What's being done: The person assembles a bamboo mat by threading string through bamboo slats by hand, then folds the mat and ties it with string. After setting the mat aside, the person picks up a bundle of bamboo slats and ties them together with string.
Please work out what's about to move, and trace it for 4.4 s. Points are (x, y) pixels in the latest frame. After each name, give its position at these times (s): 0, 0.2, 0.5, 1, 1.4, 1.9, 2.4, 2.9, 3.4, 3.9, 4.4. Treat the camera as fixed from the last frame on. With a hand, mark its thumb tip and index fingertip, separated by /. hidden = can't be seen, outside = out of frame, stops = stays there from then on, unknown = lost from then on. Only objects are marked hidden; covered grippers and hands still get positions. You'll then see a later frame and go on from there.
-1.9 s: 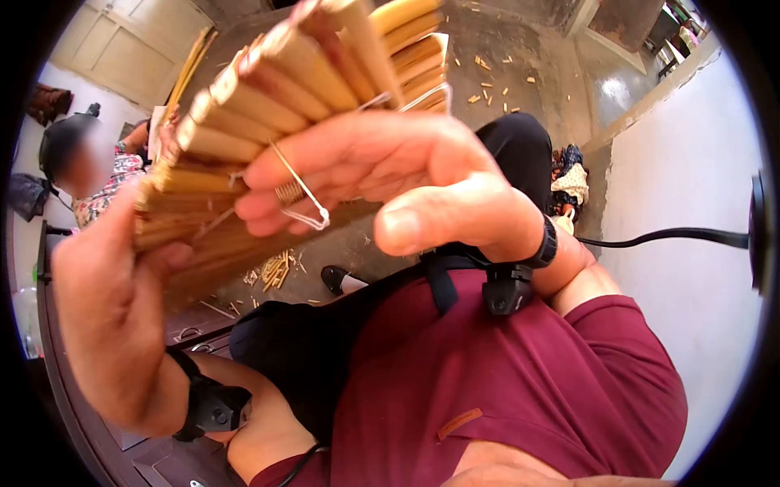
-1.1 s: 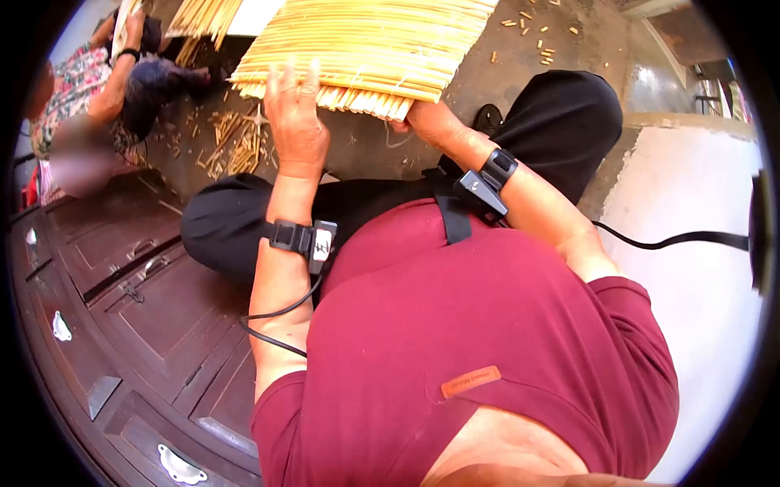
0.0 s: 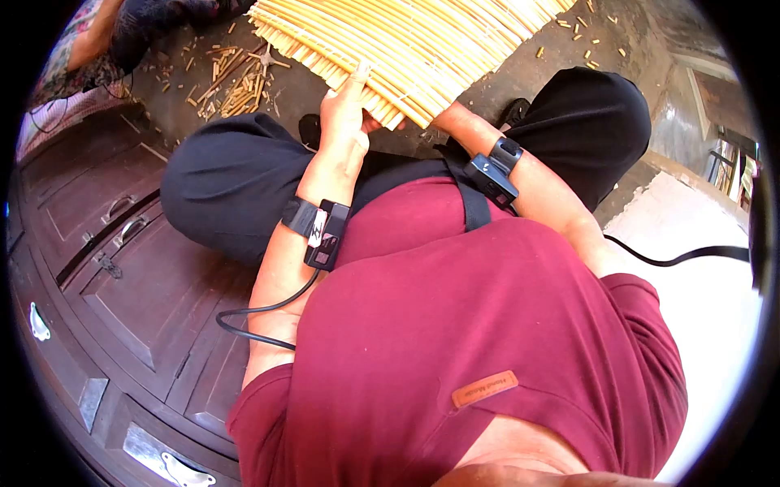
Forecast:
bamboo slat mat: (408, 27) (409, 29) (411, 25) (416, 23) (421, 22) (400, 9) outside outside outside outside outside
left hand: (363, 57)/(370, 60) (367, 54)/(365, 55) (367, 56)/(367, 59) (369, 63)/(368, 62) (369, 61)/(370, 61) (340, 47)/(349, 47) (344, 50)/(361, 49) (348, 53)/(354, 48) (344, 53)/(350, 52) stops
right hand: (393, 110)/(382, 69) (387, 84)/(381, 66) (388, 82)/(383, 58) (388, 80)/(380, 58) (392, 71)/(381, 63) (406, 68)/(407, 66) (353, 65)/(348, 61) (276, 36)/(274, 41) unknown

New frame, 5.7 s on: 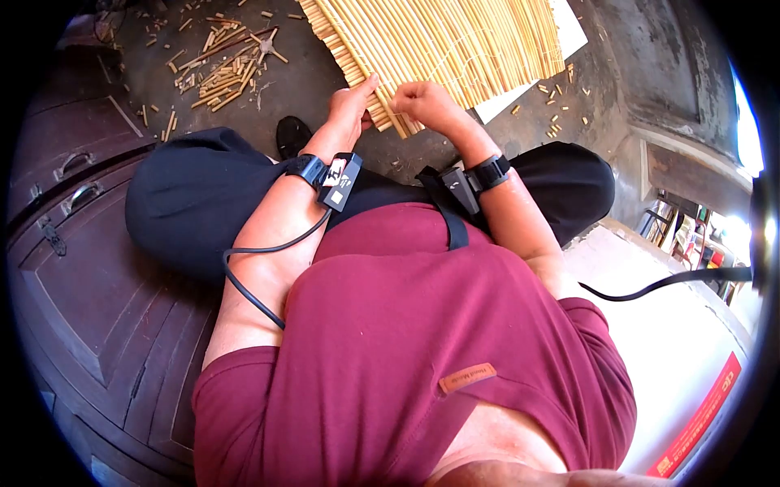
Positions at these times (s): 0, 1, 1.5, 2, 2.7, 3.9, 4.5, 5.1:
bamboo slat mat: (433, 34) (437, 39) (452, 40) (452, 40) (452, 40) (441, 45) (448, 49) (453, 45)
thin white string: (392, 105) (396, 84) (416, 72) (445, 55) (338, 63) (405, 102) stops
left hand: (377, 72)/(378, 85) (375, 69)/(382, 81) (391, 48)/(396, 42) (347, 41)/(344, 41) (318, 20)/(299, 19) (395, 101)/(385, 93) (405, 106)/(388, 105) (407, 108)/(386, 101)
right hand: (389, 105)/(399, 105) (396, 57)/(395, 72) (420, 67)/(429, 79) (536, 76)/(539, 85) (583, 42)/(581, 45) (410, 93)/(400, 88) (416, 92)/(402, 87) (416, 90)/(400, 86)

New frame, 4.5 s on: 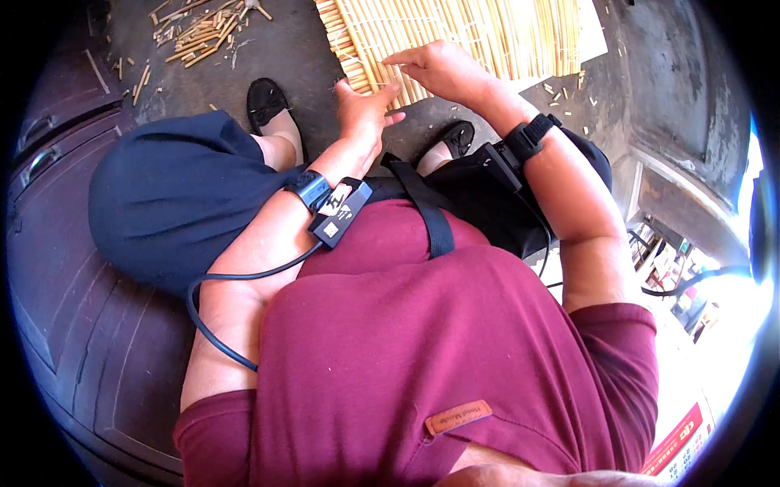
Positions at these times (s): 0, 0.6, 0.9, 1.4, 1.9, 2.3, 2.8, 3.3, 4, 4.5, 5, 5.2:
thin white string: (396, 73) (395, 68) (392, 68) (391, 68) (388, 66) (388, 69) (388, 69) (387, 67) (379, 60) (379, 59) (394, 58) (392, 61)
right hand: (406, 64)/(390, 57) (406, 62)/(388, 55) (404, 59)/(387, 54) (404, 57)/(387, 54) (408, 47)/(386, 54) (403, 58)/(386, 55) (403, 57)/(387, 53) (405, 49)/(386, 51) (394, 52)/(393, 49) (394, 57)/(394, 53) (405, 45)/(405, 48) (400, 48)/(403, 52)

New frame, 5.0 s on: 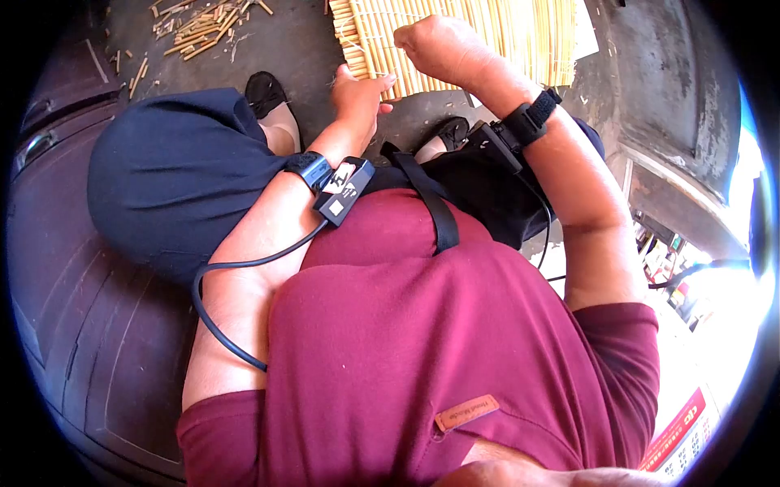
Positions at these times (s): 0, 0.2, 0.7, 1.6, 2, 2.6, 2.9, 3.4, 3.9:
bamboo slat mat: (466, 10) (464, 10) (462, 10) (454, 6) (456, 7) (457, 13) (462, 12) outside hidden
thin white string: (396, 49) (394, 52) (393, 53) (464, 39) (466, 38) (466, 45) (467, 45) (624, 41) hidden
left hand: (392, 72)/(370, 64) (393, 73)/(372, 62) (393, 73)/(374, 62) (392, 77)/(372, 64) (384, 74)/(371, 64) (364, 73)/(372, 66) (361, 71)/(370, 66) (390, 17)/(409, 19) (617, 163)/(679, 124)
right hand: (407, 37)/(407, 39) (402, 40)/(404, 44) (406, 45)/(402, 45) (388, 53)/(389, 48) (387, 54)/(386, 50) (378, 77)/(380, 67) (375, 80)/(373, 54) (470, 69)/(467, 18) unknown

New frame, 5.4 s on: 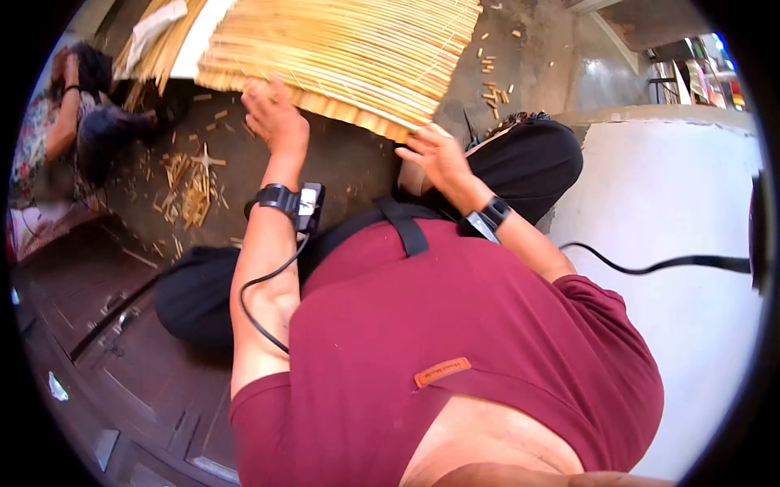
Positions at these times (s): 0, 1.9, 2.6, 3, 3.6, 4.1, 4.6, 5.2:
bamboo slat mat: (347, 43) (262, 104) (251, 108) (250, 107) (258, 107) (283, 98) stops
thin white string: hidden hidden (287, 156) (271, 159) (273, 135) (252, 127) (242, 102) (218, 139)
left hand: (286, 102)/(276, 77) (276, 161)/(267, 154) (280, 156)/(275, 153) (283, 154)/(278, 150) (283, 151)/(275, 146) (270, 164)/(250, 168) (164, 148)/(164, 113) (217, 116)/(220, 89)
right hand: (420, 126)/(412, 118) outside (288, 155)/(297, 147) (261, 149)/(267, 154) (255, 117)/(258, 124) (242, 120)/(249, 121) (319, 71)/(323, 73) (225, 134)/(205, 102)

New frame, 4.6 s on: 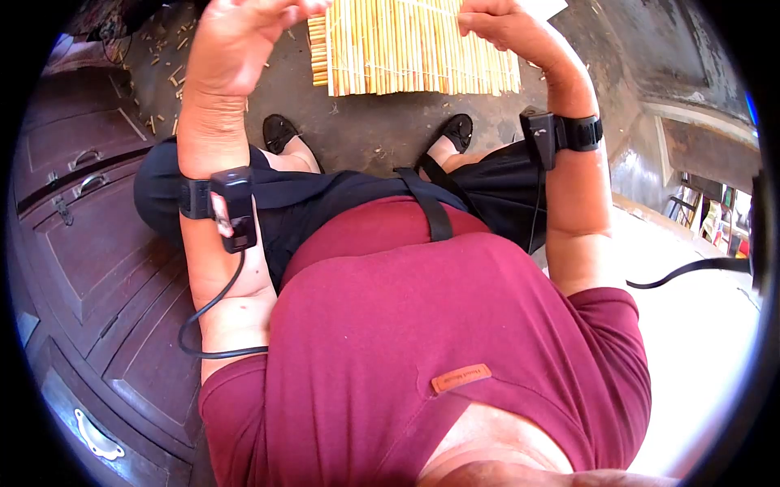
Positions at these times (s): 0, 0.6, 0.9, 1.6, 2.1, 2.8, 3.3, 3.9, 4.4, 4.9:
bamboo slat mat: (412, 24) (412, 24) (412, 24) (412, 24) (412, 24) (412, 24) (412, 24) (412, 24) (405, 35) (405, 40)
thin white string: (396, 4) (361, 18) (390, 30) (304, 56) (313, 40) (423, 27) (300, 31) (366, 41) (368, 74) (363, 78)
left hand: outside outside (366, 16)/outside (281, 21)/(292, 17) outside outside outside outside (330, 78)/(333, 77) (344, 80)/(335, 75)
right hand: (468, 30)/(466, 34) (370, 19)/outside (423, 39)/(423, 50) (508, 21)/(511, 21) outside (461, 52)/(466, 63) (492, 48)/(488, 49) (544, 20)/(538, 16) (366, 74)/(367, 71) (365, 75)/(357, 71)

